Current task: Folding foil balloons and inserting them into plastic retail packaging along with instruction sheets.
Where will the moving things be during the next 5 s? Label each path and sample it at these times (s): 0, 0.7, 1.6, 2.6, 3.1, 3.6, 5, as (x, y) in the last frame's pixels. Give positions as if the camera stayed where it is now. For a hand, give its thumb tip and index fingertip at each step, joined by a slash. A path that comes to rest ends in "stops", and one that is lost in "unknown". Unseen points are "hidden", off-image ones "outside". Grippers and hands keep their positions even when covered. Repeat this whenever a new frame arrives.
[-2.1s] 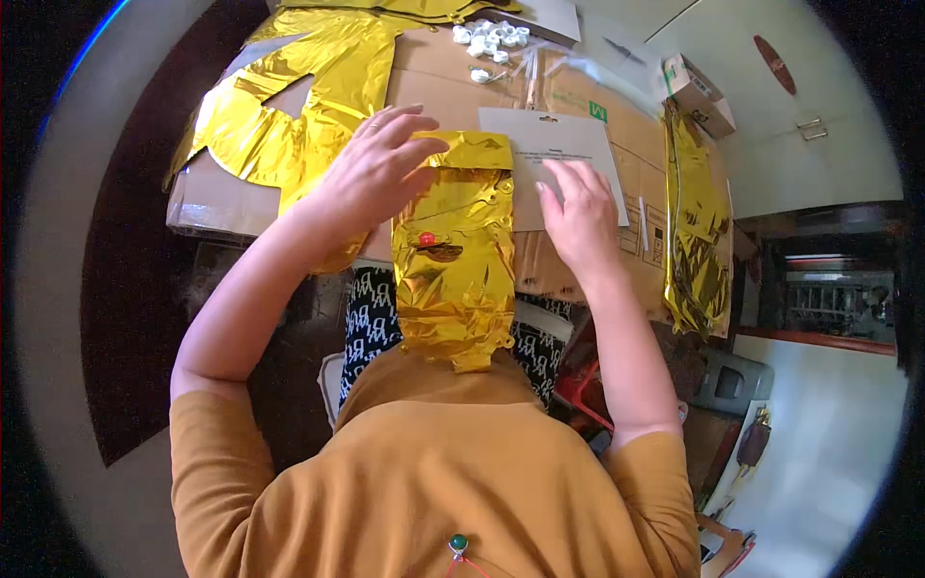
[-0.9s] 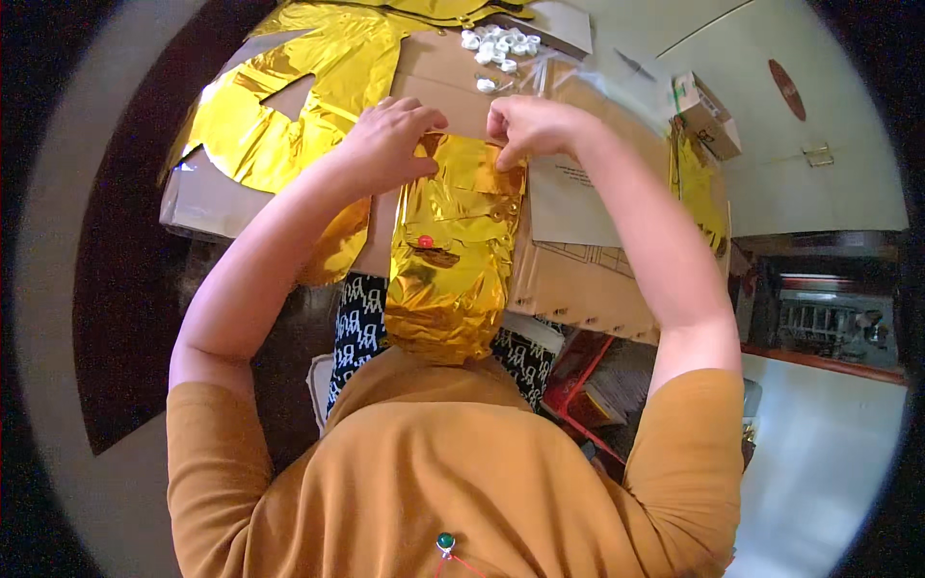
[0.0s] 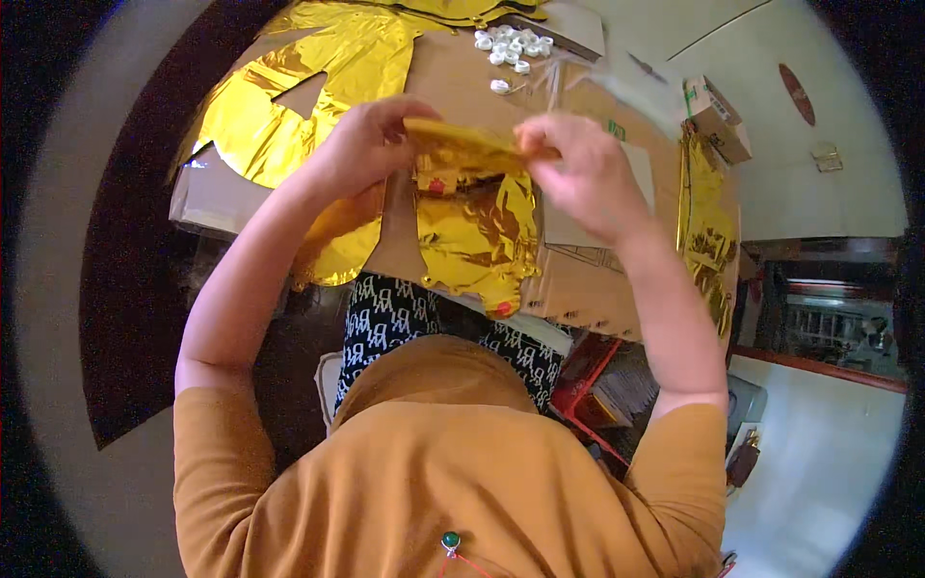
folded gold foil balloon: (474, 205) (472, 203) (455, 224) (455, 225) (458, 221) hidden (458, 214)
left hand: (421, 147)/(433, 120) (423, 159)/(429, 145) (425, 207)/(433, 147) (429, 222)/(434, 154) (429, 218)/(434, 149) unknown
right hand: (531, 153)/(531, 136) (540, 161)/(540, 144) (470, 282)/(468, 269) (521, 212)/(529, 169) (527, 182)/(523, 171) (529, 182)/(525, 162) (496, 193)/(492, 148)

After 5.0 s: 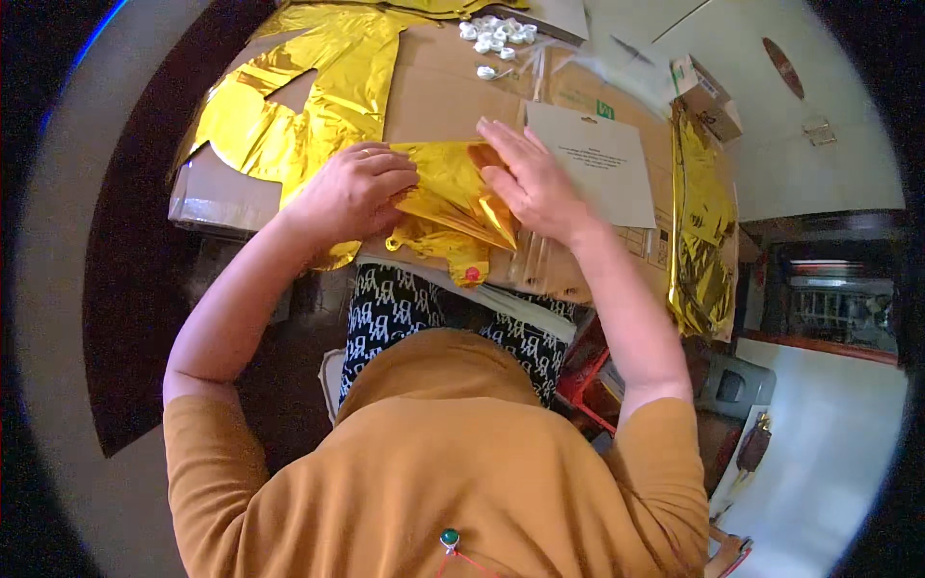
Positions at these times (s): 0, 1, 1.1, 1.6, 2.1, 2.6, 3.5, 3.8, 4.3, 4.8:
folded gold foil balloon: (452, 198) (455, 182) (449, 175) (452, 168) (452, 167) (454, 152) (463, 137) (467, 149) (471, 149) (469, 177)
small white ribbon roll: (486, 72) (583, 104) (532, 204) hidden hidden hidden hidden hidden hidden hidden
left hand: (394, 208)/(412, 178) (415, 161)/(399, 165) (413, 148)/(400, 155) (417, 139)/(377, 155) (418, 140)/(371, 154) (418, 139)/(371, 155) (424, 126)/(378, 147) (425, 136)/(394, 151) (430, 160)/(429, 141) (421, 186)/(437, 159)
right hand: (489, 176)/(482, 131) (570, 115)/(567, 110) (541, 193)/(537, 185) (488, 283)/(477, 228) (499, 273)/(487, 244) (508, 203)/(502, 188) (437, 181)/(450, 151) (457, 216)/(466, 192) (519, 136)/(516, 117) (521, 178)/(517, 170)

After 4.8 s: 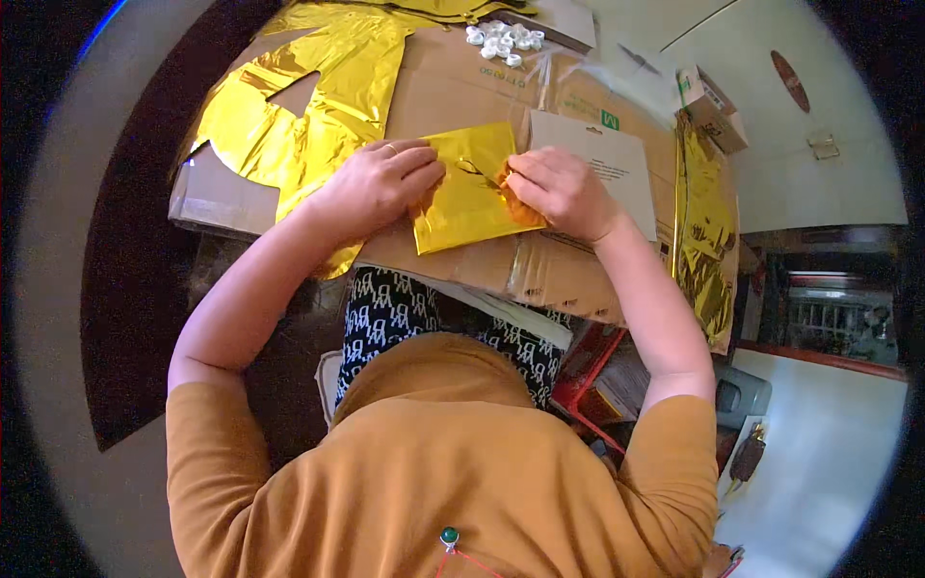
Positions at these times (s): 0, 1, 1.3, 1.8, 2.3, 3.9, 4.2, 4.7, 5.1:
folded gold foil balloon: (470, 185) (465, 190) (469, 191) (462, 193) (451, 198) (449, 206) (462, 208) (454, 182) (447, 155)
left hand: (421, 193)/(438, 166) (460, 195)/(441, 117) (461, 160)/(445, 112) (463, 166)/(446, 147) (440, 167)/(440, 156) (442, 178)/(440, 168) (429, 192)/(437, 120) (414, 190)/(426, 170) (408, 136)/(415, 128)
right hand: (522, 187)/(518, 179) (482, 157)/(492, 112) (522, 132)/(521, 111) (513, 183)/(527, 166) (511, 170)/(493, 173) (498, 172)/(485, 180) (496, 181)/(488, 182) (518, 171)/(510, 179) (489, 210)/(492, 192)

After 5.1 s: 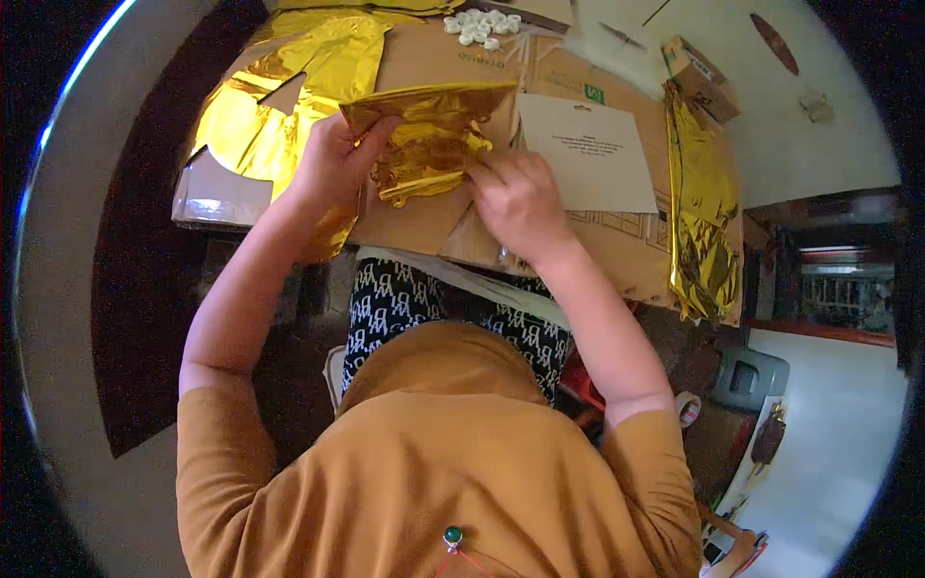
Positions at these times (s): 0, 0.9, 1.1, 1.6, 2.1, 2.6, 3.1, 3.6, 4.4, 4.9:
folded gold foil balloon: (431, 137) (431, 138) (430, 140) (433, 145) (435, 144) (448, 150) (449, 162) (441, 177) (428, 172) (433, 166)
left hand: (391, 121)/(398, 114) (392, 129)/(395, 126) (395, 129)/(399, 123) (396, 135)/(399, 128) (397, 138)/(402, 129) (399, 171)/(418, 147) (400, 189)/(424, 161) (389, 189)/(409, 159) (387, 142)/(379, 99) (413, 132)/(396, 123)
right hand: (477, 187)/(478, 169) (444, 189)/(449, 155) (440, 189)/(445, 164) (439, 196)/(440, 173) (430, 220)/(413, 183) (460, 194)/(462, 169) (519, 193)/(509, 182) (441, 155)/(453, 106) (430, 162)/(462, 108) (435, 158)/(467, 105)

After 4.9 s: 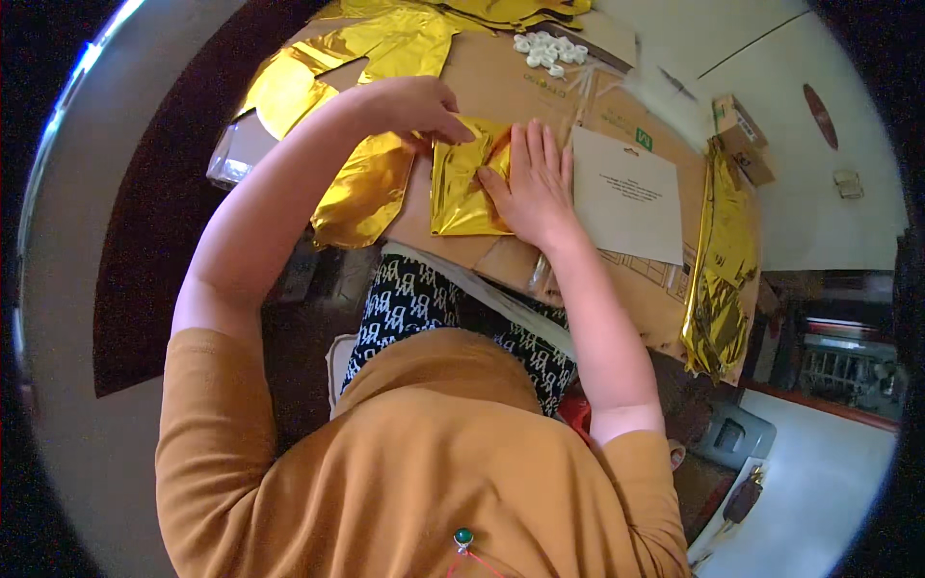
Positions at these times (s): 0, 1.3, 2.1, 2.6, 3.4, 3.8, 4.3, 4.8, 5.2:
folded gold foil balloon: (481, 178) (628, 325) (639, 324) (652, 323) (624, 301) (621, 292) (620, 280) (608, 268) (621, 268)
left hand: (469, 141)/(452, 128) (569, 264)/(572, 226) (580, 239)/(584, 215) (591, 229)/(598, 217) (585, 235)/(615, 224) (600, 233)/(609, 225) (597, 247)/(599, 238) (591, 249)/(597, 238) (594, 240)/(600, 234)
right hand: (485, 170)/(525, 125) (661, 338)/(656, 334) (673, 325)/(668, 327) (682, 326)/(675, 325) (654, 304)/(647, 297) (647, 291)/(639, 287) (654, 277)/(647, 270) (643, 275)/(663, 265) (624, 319)/(635, 297)

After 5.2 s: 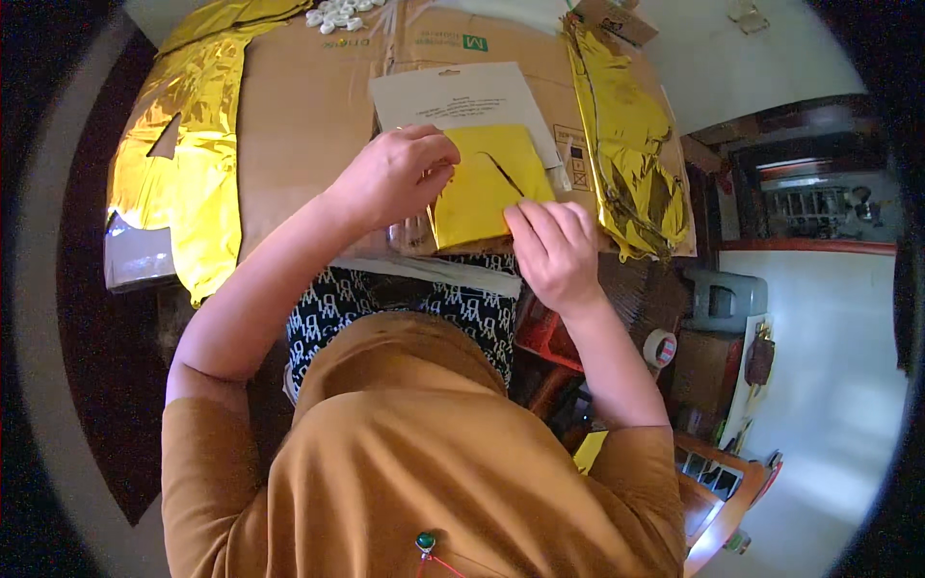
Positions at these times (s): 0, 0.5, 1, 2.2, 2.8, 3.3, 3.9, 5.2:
folded gold foil balloon: (488, 184) (481, 152) (479, 135) (460, 122) (455, 138) (459, 136) (455, 138) (456, 177)
clear retail bag with white card: (464, 124) (463, 122) (465, 124) (454, 115) (451, 126) (454, 125) (452, 130) (460, 171)
thin plastic straw: hidden hidden hidden hidden (585, 149) (546, 185) (525, 169) (525, 169)
left hand: (444, 169)/(449, 159) (432, 158)/(439, 141) (443, 160)/(450, 145) (443, 185)/(437, 102) (464, 199)/(478, 160) (470, 186)/(469, 173) (469, 196)/(468, 177) (445, 240)/(459, 180)
right hand: (516, 235)/(517, 208) (516, 193)/(511, 170) (489, 181)/(484, 156) (482, 173)/(497, 106) (569, 181)/(586, 176) (538, 231)/(544, 228) (532, 200)/(537, 165) (523, 271)/(533, 240)

